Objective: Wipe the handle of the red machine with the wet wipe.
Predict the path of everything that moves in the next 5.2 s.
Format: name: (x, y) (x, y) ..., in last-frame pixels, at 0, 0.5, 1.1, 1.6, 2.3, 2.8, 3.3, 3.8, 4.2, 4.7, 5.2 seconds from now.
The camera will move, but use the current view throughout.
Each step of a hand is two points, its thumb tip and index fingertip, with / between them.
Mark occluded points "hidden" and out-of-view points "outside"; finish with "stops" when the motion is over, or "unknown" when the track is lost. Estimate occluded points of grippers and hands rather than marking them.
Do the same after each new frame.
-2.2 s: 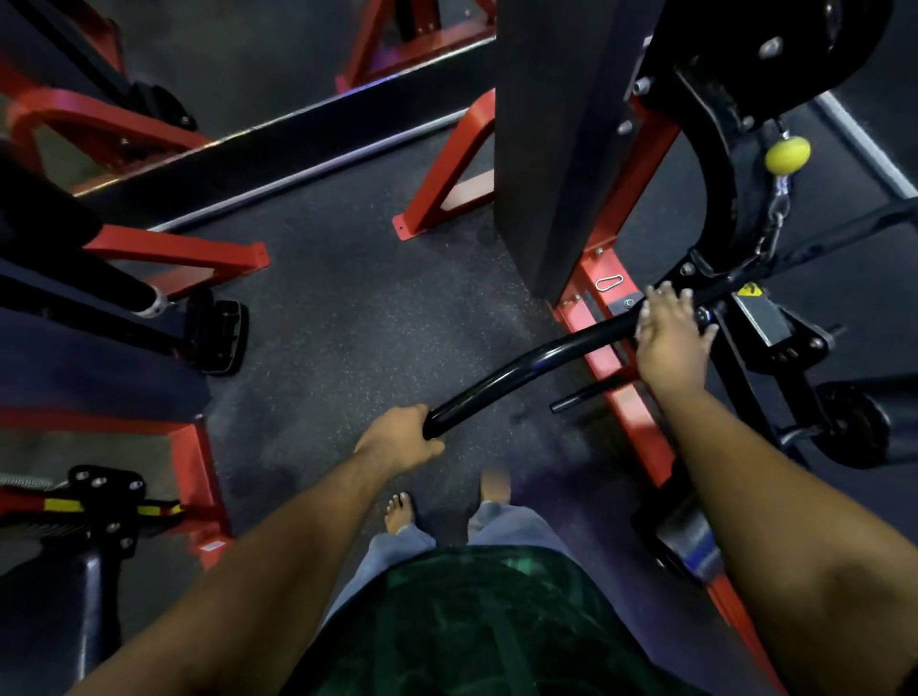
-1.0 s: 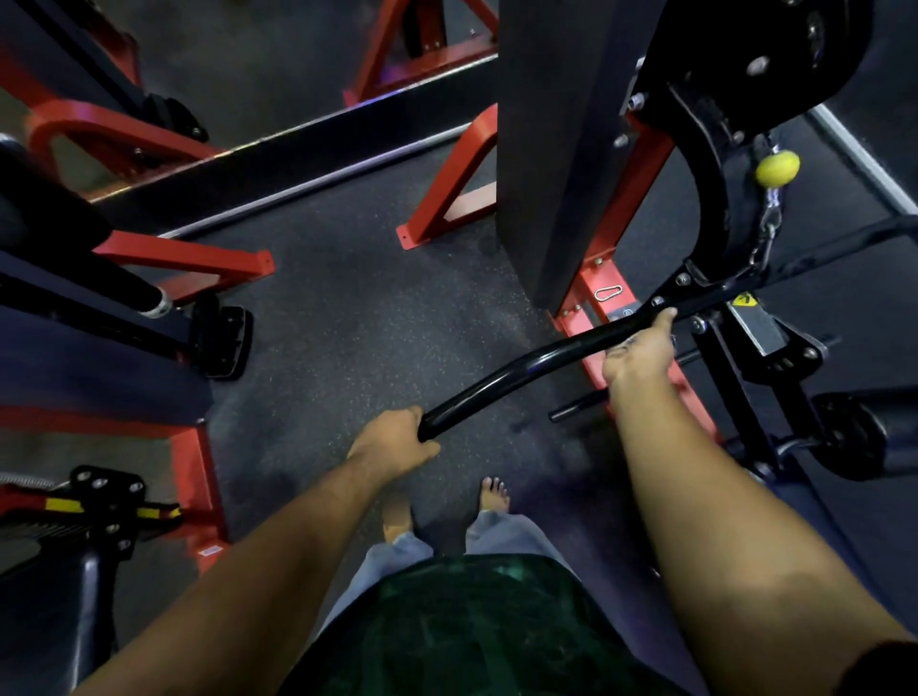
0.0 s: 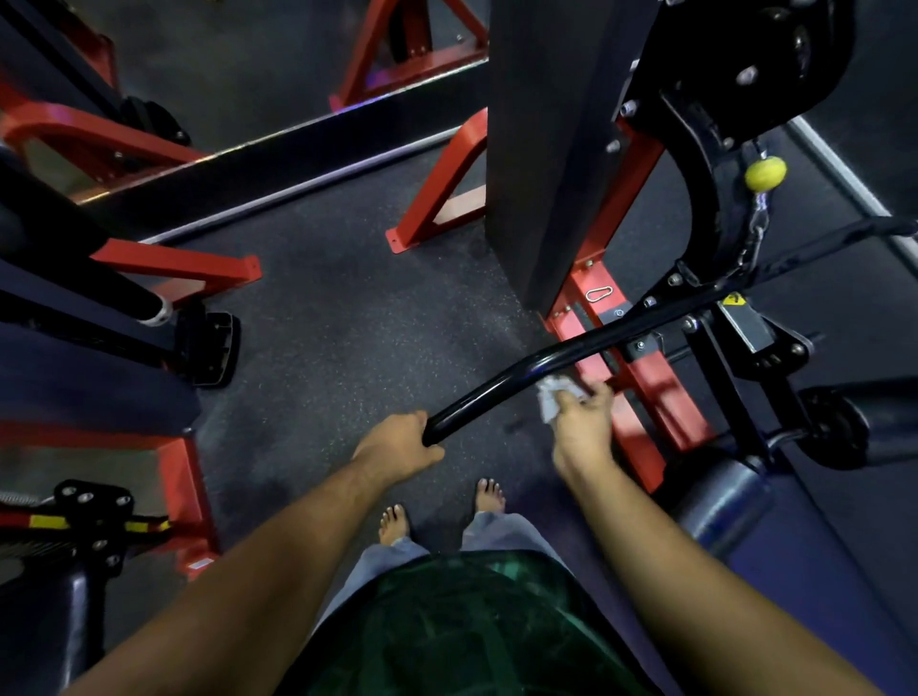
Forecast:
white wet wipe: (556, 395) (639, 311) hidden hidden (448, 493) outside outside outside outside outside outside
black machine handle bar: (706, 297) (706, 295) (705, 296) (704, 296) (692, 298) (734, 286) stops
left hand: (438, 446)/(425, 433) (438, 447)/(425, 433) (438, 450)/(421, 438) (420, 470)/(419, 446) (402, 493)/(413, 440) (487, 655)/(481, 547) outside outside outside outside outside
right hand: (557, 392)/(581, 375) (645, 317)/(634, 304) (601, 320)/(600, 322) (463, 412)/(470, 378) (449, 522)/(452, 475) outside outside outside outside outside outside

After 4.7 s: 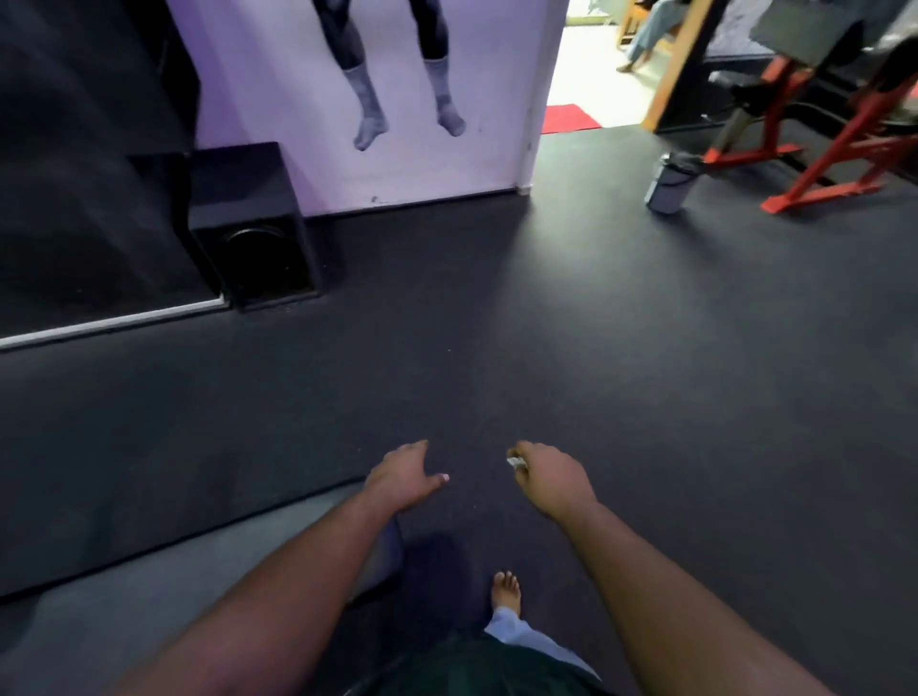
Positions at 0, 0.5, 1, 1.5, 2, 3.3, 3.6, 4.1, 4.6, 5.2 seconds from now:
white wet wipe: (516, 462) (440, 305) (319, 234) (164, 219) (8, 228) outside outside outside outside outside
left hand: (447, 476)/(422, 442) (413, 334)/(381, 319) (300, 273)/(263, 274) (167, 262)/(122, 282) (58, 275)/(16, 297) outside outside outside outside outside
right hand: (521, 465)/(512, 455) (447, 303)/(438, 304) (322, 232)/(315, 237) (168, 215)/(160, 222) (13, 225)/(4, 233) outside outside outside outside outside

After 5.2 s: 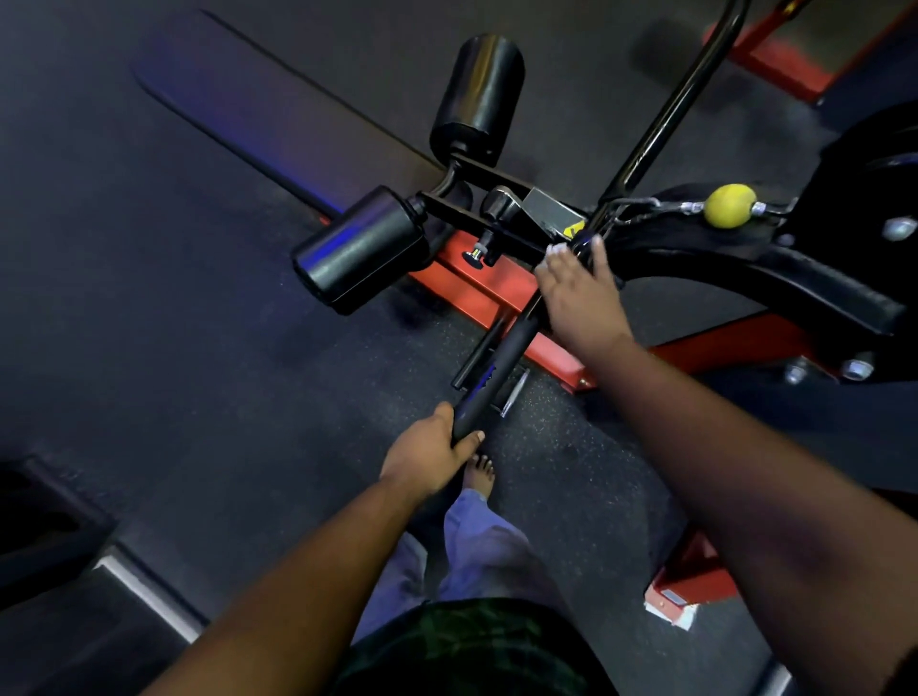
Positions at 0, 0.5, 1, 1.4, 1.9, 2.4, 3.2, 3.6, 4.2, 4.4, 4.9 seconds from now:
white wet wipe: (556, 251) (561, 264) (556, 304) (532, 333) (482, 342) (497, 336) (523, 325) (507, 382) (456, 389) (477, 359) (455, 403)
black machine handle bar: (590, 234) (589, 235) (587, 237) (588, 235) (582, 239) (579, 244) (573, 250) (574, 257) (562, 274) (560, 274) (548, 294)
left hand: (478, 432)/(452, 429) (481, 436)/(453, 434) (476, 435)/(449, 432) (464, 440)/(436, 436) (455, 456)/(432, 453) (449, 469)/(420, 470) (434, 479)/(408, 474) (421, 510)/(402, 502) (392, 537)/(369, 532) (377, 551)/(355, 545) (369, 584)/(343, 573)
right hand: (562, 285)/(548, 252) (571, 318)/(555, 266) (543, 329)/(556, 300) (523, 348)/(537, 325) (510, 371)/(480, 348) (502, 363)/(476, 357) (514, 372)/(519, 326) (499, 395)/(516, 368) (516, 381)/(448, 380) (535, 353)/(470, 352) (514, 388)/(446, 397)

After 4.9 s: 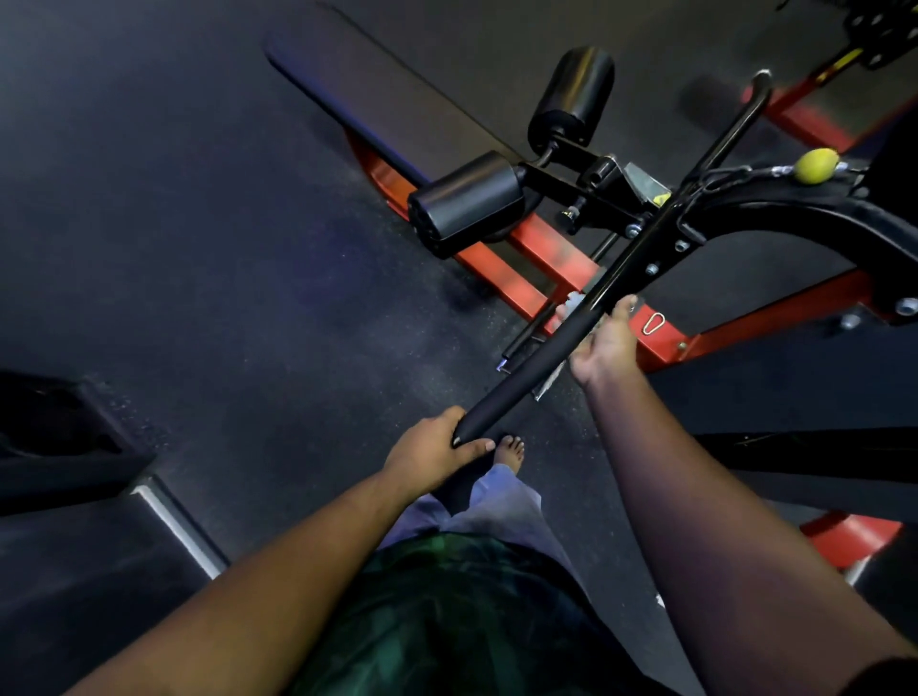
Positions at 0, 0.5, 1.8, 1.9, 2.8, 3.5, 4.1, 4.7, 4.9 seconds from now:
white wet wipe: (574, 304) (561, 320) (538, 344) (510, 376) (506, 407) (566, 347) (536, 374) (483, 414) (477, 433)
black machine handle bar: (667, 218) (669, 234) (689, 263) (684, 264) (686, 271) (692, 263) stops
left hand: (491, 441)/(465, 434) (490, 453)/(467, 439) (481, 460)/(467, 451) (481, 462)/(469, 450) (480, 469)/(471, 453) (475, 465)/(465, 445) (475, 467)/(466, 450) stops
right hand: (629, 293)/(567, 298) (623, 316)/(554, 314) (549, 364)/(536, 351) (524, 401)/(509, 381) (561, 421)/(522, 399) (562, 395)/(536, 377) (560, 380)/(537, 367) (523, 438)/(483, 412) (507, 452)/(475, 436)

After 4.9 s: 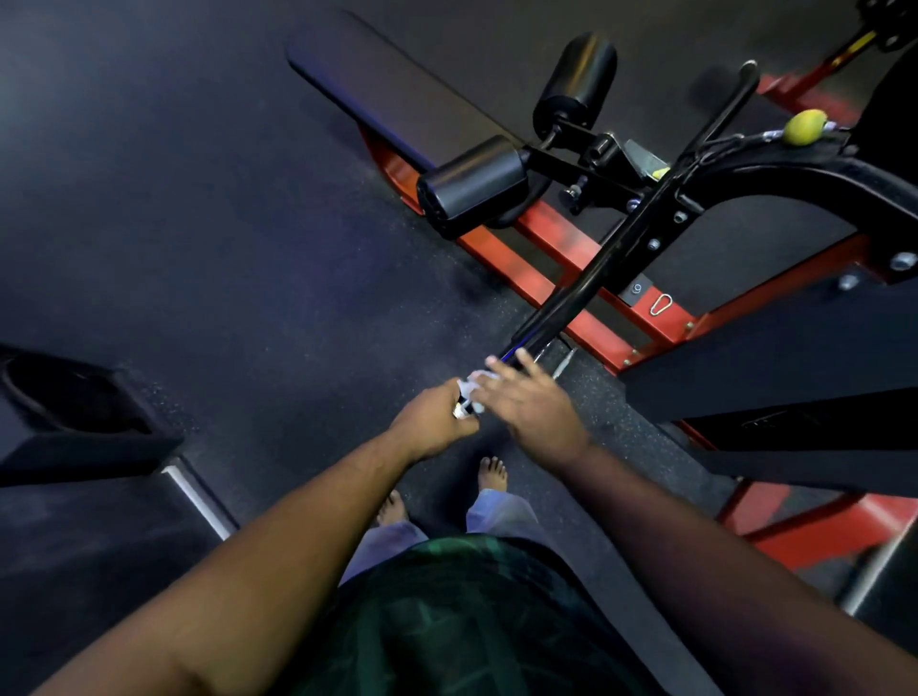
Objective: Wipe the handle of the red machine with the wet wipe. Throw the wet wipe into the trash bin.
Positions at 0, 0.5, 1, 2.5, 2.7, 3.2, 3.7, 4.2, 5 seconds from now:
white wet wipe: (476, 385) (515, 349) (514, 373) (251, 262) (180, 188) outside outside outside outside
black machine handle bar: (661, 192) (667, 194) (665, 191) (545, 208) hidden hidden hidden hidden hidden
left hand: (474, 424)/(471, 400) (475, 421)/(466, 408) (469, 414)/(458, 405) (205, 315)/(190, 274) (130, 241)/(107, 206) outside outside outside outside
right hand: (505, 401)/(475, 388) (550, 384)/(521, 348) (519, 373)/(517, 363) (251, 275)/(259, 275) (182, 199)/(190, 202) outside/(3, 28) outside outside outside

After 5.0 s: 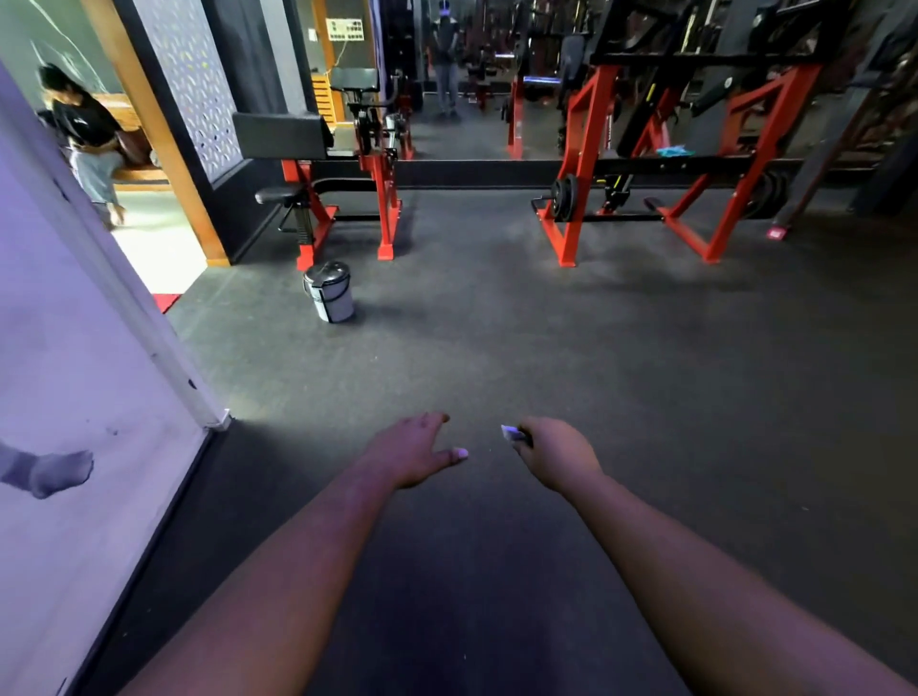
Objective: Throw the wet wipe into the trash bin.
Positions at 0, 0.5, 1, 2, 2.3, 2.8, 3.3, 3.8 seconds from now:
white wet wipe: (514, 433) (503, 316) (472, 253) (418, 195) (398, 182) (366, 180) (338, 189) (325, 196)
left hand: (465, 452)/(443, 415) (472, 334)/(454, 322) (451, 265)/(438, 261) (410, 203)/(397, 207) (391, 192)/(379, 198) (363, 184)/(352, 193) (341, 191)/(333, 201) (330, 196)/(323, 206)
right hand: (508, 430)/(530, 448) (501, 315)/(510, 323) (470, 251)/(478, 258) (417, 194)/(422, 197) (398, 181)/(403, 184) (367, 179)/(369, 182) (339, 187)/(341, 188) (326, 193)/(328, 195)

